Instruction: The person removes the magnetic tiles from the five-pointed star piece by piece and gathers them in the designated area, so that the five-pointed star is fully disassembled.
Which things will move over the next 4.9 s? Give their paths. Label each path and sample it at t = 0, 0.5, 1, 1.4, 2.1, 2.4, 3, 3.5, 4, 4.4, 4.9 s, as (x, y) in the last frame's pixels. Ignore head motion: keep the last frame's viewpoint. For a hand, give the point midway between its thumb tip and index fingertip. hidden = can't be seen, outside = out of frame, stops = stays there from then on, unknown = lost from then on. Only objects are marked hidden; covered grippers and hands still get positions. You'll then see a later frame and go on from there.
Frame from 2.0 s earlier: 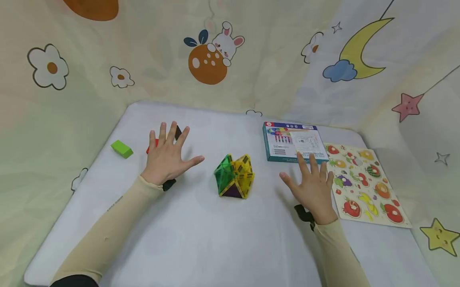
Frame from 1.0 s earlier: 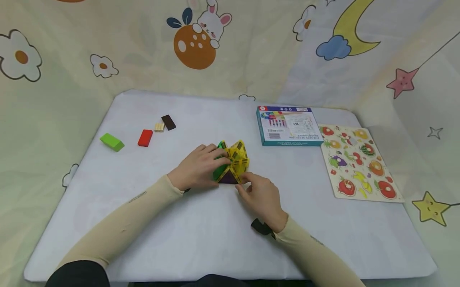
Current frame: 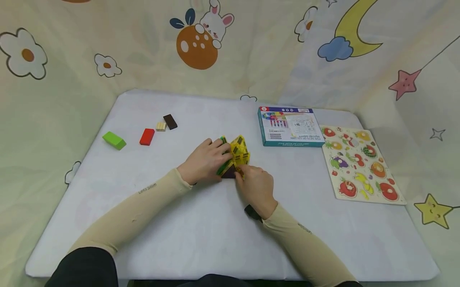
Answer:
yellow triangular magnetic tile: (231, 171) (230, 170) (230, 170) (234, 173) (284, 177) (281, 177) (284, 181) stops
yellow triangular magnetic tile: hidden hidden hidden hidden (234, 163) (234, 163) (232, 163) (231, 164) (230, 187) (226, 212) (221, 213)
right hand: (239, 173) (239, 174) (240, 176) (241, 182) (290, 181) (282, 178) (237, 166) (237, 162) (235, 183) (229, 207) (229, 177)

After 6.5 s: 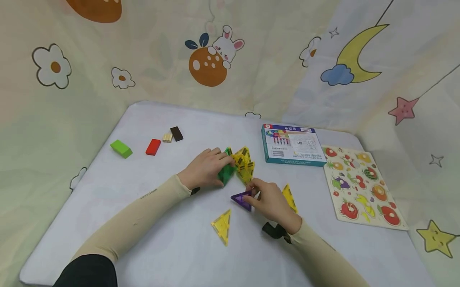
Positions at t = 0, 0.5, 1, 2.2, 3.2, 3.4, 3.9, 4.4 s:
purple triangular magnetic tile: (243, 199) (261, 215) (264, 218) stops
left hand: (230, 177) (230, 176) (224, 153) (222, 163) (224, 172) (224, 172) (224, 163) (232, 174)
right hand: (247, 197) (265, 209) (240, 190) (232, 179) (242, 175) stops

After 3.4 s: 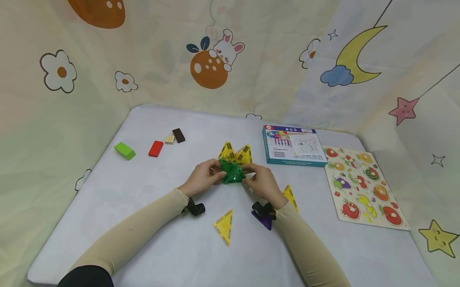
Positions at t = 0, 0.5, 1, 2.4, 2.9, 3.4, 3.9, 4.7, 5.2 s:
green triangular magnetic tile: (234, 174) (234, 173) (236, 173) (300, 180) stops
green triangular magnetic tile: hidden hidden hidden hidden hidden (232, 163) (236, 166) (240, 170) (243, 172)
left hand: (225, 173) (225, 164) (234, 174) (232, 174) (233, 173) (231, 172) stops
right hand: (243, 176) (244, 175) (242, 175) (309, 185) (266, 175) (234, 174) (239, 177) (245, 178) (246, 179)

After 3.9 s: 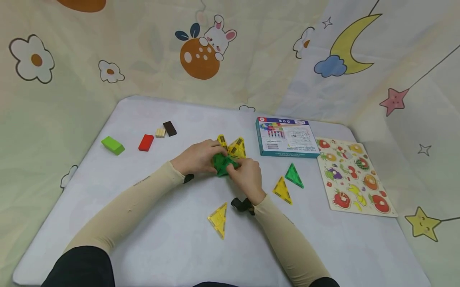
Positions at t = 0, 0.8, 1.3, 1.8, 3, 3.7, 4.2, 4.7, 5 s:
green triangular magnetic tile: (224, 167) (230, 169) (230, 172) (225, 167) (197, 193) (181, 194) stops
green triangular magnetic tile: (231, 162) (235, 166) (239, 168) (240, 170) (249, 183) (255, 185) (268, 183) stops
left hand: (223, 166) (222, 165) (222, 165) (221, 159) (203, 189) (200, 157) (219, 146) (216, 148) (213, 152)
right hand: (233, 171) (239, 172) (239, 173) (239, 174) (252, 183) (258, 175) (229, 171) (222, 172) (225, 168)

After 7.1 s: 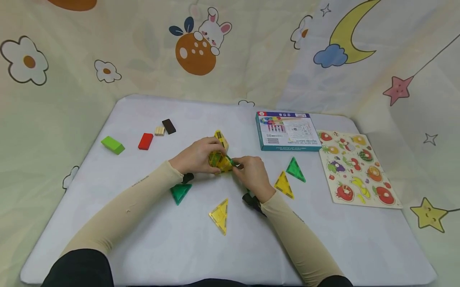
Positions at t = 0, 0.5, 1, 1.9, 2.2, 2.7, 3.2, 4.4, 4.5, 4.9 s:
green triangular magnetic tile: (235, 163) (245, 154) (260, 157) stops
yellow triangular magnetic tile: hidden (227, 165) (227, 165) (222, 166) (220, 166) (221, 166) (228, 164) (210, 185) (212, 186) (196, 213)
yellow triangular magnetic tile: hidden hidden hidden hidden (226, 159) (229, 160) (235, 159) (229, 181) (229, 182) (237, 183)
left hand: (224, 165) (223, 165) (223, 165) (221, 163) (218, 162) (218, 162) (217, 163) (219, 186) (219, 190) (203, 214)
right hand: (233, 164) (249, 163) (266, 159) (225, 163) (228, 167) (229, 165) (235, 165) (233, 184) (234, 183) (241, 182)

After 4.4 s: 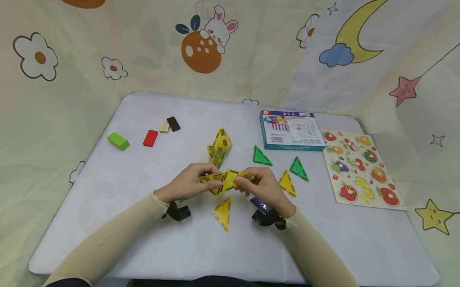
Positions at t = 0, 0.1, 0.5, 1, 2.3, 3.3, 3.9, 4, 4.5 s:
yellow triangular magnetic tile: (214, 183) (216, 184) (200, 210) (189, 224) stops
left hand: (223, 184) (222, 187) (207, 211) (197, 222) (219, 140) (208, 155) (208, 148) (213, 152) (221, 159)
right hand: (237, 182) (238, 181) (244, 180) (233, 172) (217, 172) (233, 162) (231, 159) stops

